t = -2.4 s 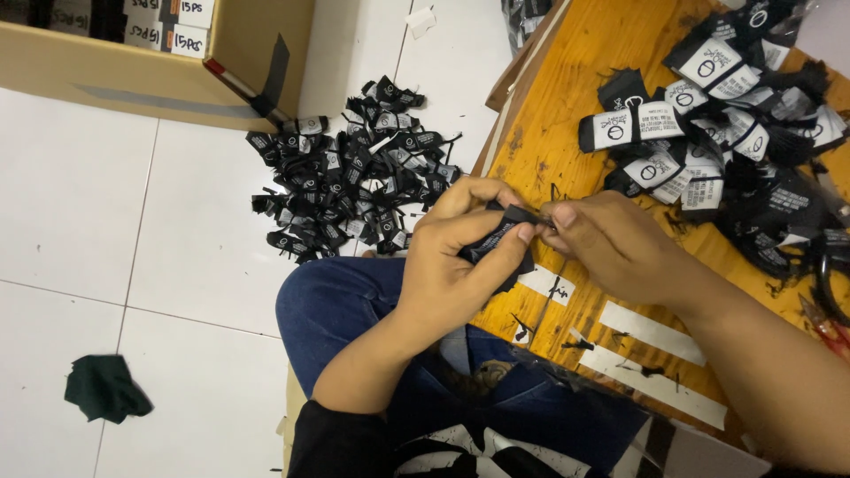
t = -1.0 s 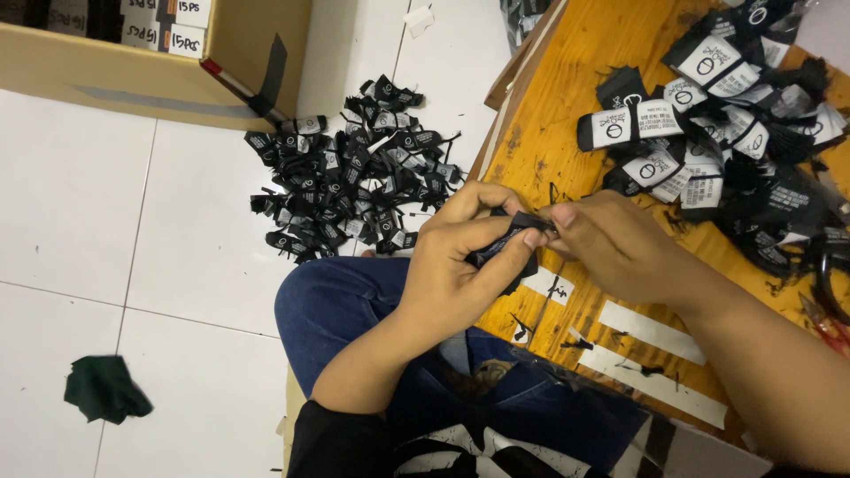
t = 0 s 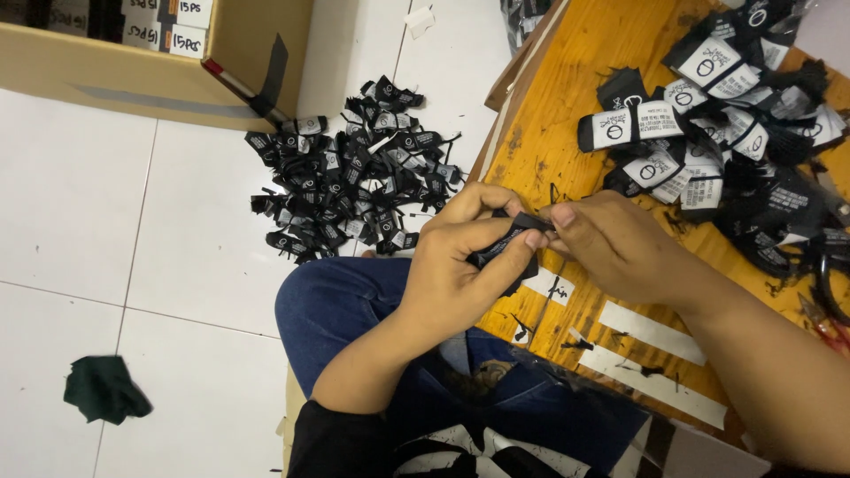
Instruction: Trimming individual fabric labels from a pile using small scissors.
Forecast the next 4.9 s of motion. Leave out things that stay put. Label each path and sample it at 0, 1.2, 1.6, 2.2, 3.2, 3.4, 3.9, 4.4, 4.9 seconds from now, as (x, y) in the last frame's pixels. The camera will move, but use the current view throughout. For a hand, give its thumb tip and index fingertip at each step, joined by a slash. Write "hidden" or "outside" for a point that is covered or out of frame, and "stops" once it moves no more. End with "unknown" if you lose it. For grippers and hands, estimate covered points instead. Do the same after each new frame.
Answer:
small black thread snips: (549, 227) (548, 228) (548, 228) (588, 201) (611, 181) (601, 194) (603, 203) (642, 160) (552, 225)
left hand: (533, 243)/(540, 243) (532, 243)/(541, 246) (532, 241)/(541, 241) (532, 249)/(534, 251) (538, 254)/(539, 253) (538, 252)/(535, 260) (537, 254)/(543, 250) (534, 250)/(540, 253) (524, 234)/(536, 231)
right hand: (555, 216)/(573, 265) (553, 218)/(567, 266) (553, 215)/(561, 264) (536, 250)/(537, 220) (568, 204)/(559, 198) (558, 229)/(550, 211) (560, 227)/(552, 218) (598, 190)/(584, 193) (561, 209)/(561, 260)

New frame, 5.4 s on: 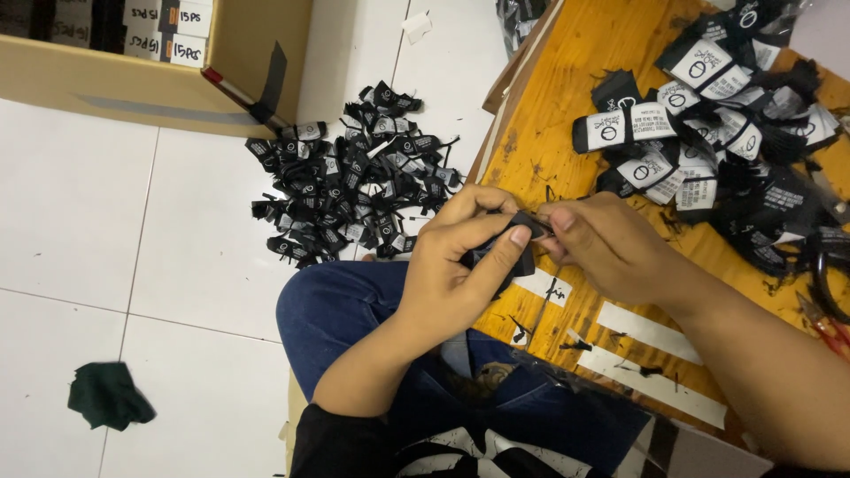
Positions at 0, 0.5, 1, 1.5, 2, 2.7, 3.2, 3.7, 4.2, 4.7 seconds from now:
bunch of black fabric labels: (505, 246) (506, 247) (520, 246) (517, 234) (519, 245) (524, 265) (523, 271) (528, 271) (526, 269) (516, 261)
small black thread snips: (546, 227) (543, 223) (595, 204) (600, 238) (614, 212) (621, 204) (660, 163) (619, 210) (619, 212) (558, 226)
left hand: (523, 240)/(535, 240) (522, 240)/(539, 234) (512, 230)/(541, 222) (509, 232)/(485, 143) (522, 241)/(511, 211) (524, 252)/(542, 237) (536, 258)/(539, 254) (531, 254)/(543, 232) (532, 251)/(530, 241) (515, 242)/(522, 232)
right hand: (552, 216)/(559, 265) (556, 212)/(564, 263) (538, 245)/(539, 208) (542, 274)/(542, 261) (545, 243)/(556, 227) (561, 226)/(559, 221) (615, 185)/(604, 189) (561, 256)/(554, 223) (552, 247)/(556, 233) (574, 211)/(556, 264)

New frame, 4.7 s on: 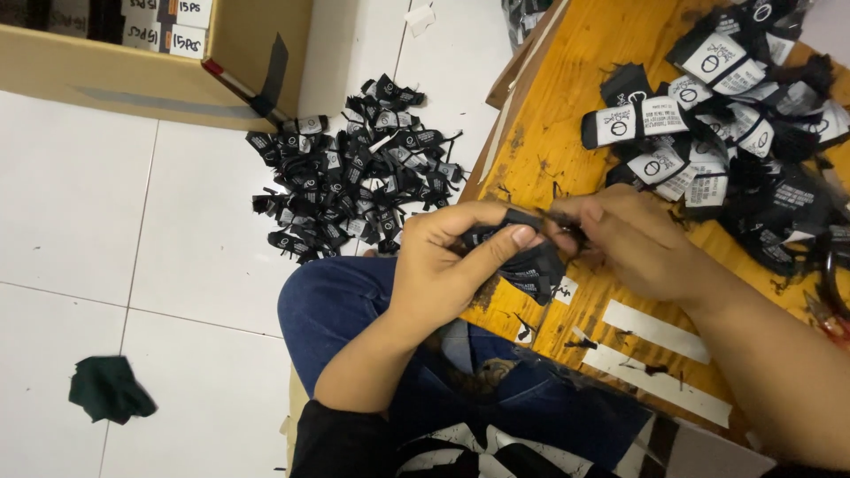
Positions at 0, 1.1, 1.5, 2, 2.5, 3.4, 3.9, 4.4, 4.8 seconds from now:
right hand: (583, 209)/(563, 262) (571, 216)/(569, 269) (568, 216)/(558, 262) (567, 216)/(564, 266) (567, 213)/(581, 269) stops

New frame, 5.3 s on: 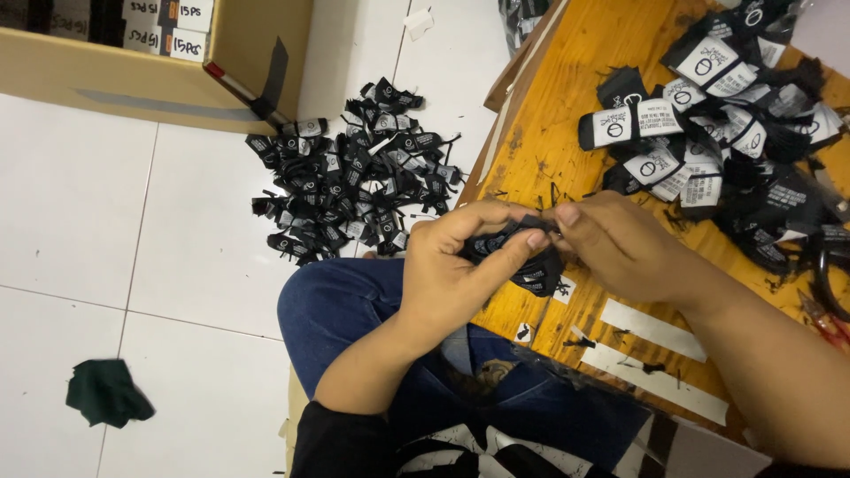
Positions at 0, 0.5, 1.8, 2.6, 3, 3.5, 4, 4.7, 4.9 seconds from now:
small black thread snips: (551, 227) (552, 228) (555, 227) (554, 224) (554, 224) (554, 223) (552, 222) (614, 203) (607, 204)
left hand: (538, 242)/(533, 215) (537, 244)/(534, 217) (529, 237)/(525, 213) (528, 237)/(524, 216) (527, 237)/(521, 216) (523, 236)/(517, 216) (525, 236)/(518, 216) (535, 244)/(516, 195) (537, 237)/(521, 196)
right hand: (560, 218)/(575, 262) (563, 213)/(573, 266) (566, 211)/(581, 264) (565, 212)/(578, 268) (566, 212)/(578, 265) (562, 212)/(570, 264) (563, 214)/(579, 263) (554, 249)/(556, 223) (546, 228)/(548, 216)

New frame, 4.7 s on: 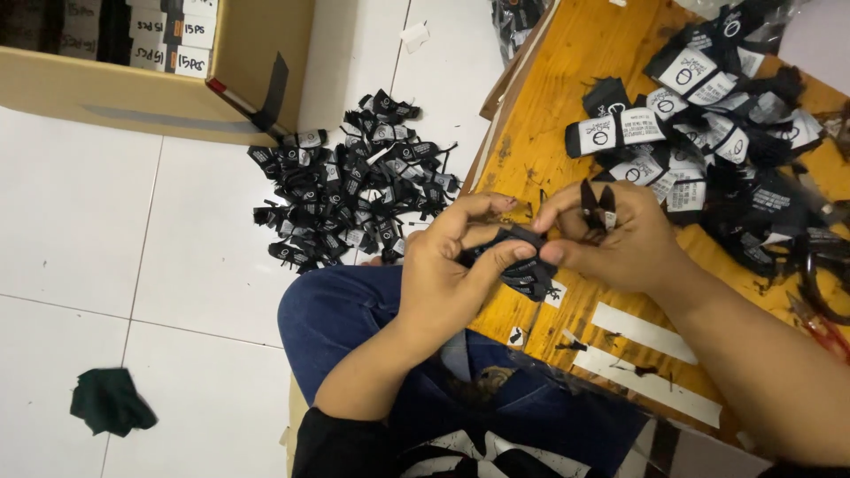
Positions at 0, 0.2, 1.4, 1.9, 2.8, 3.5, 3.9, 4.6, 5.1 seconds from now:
bunch of black fabric labels: (519, 260) (521, 256) (475, 215) (473, 193) (479, 217) (497, 279) (497, 290) stops
small black thread snips: (599, 210) (593, 211) (515, 194) (511, 157) (538, 185) (548, 264) (548, 261) stops
left hand: (524, 250)/(504, 203) (525, 243)/(509, 204) (487, 201)/(458, 155) (470, 153)/(458, 129) (485, 217)/(497, 210) (513, 258)/(514, 246) stops
right hand: (543, 255)/(544, 230) (536, 235)/(538, 223) (487, 214)/(497, 215) (482, 181)/(482, 169) (501, 199)/(507, 188) (563, 248)/(551, 300) (564, 254)/(552, 311) (560, 250)/(561, 309) (559, 241)/(560, 298)

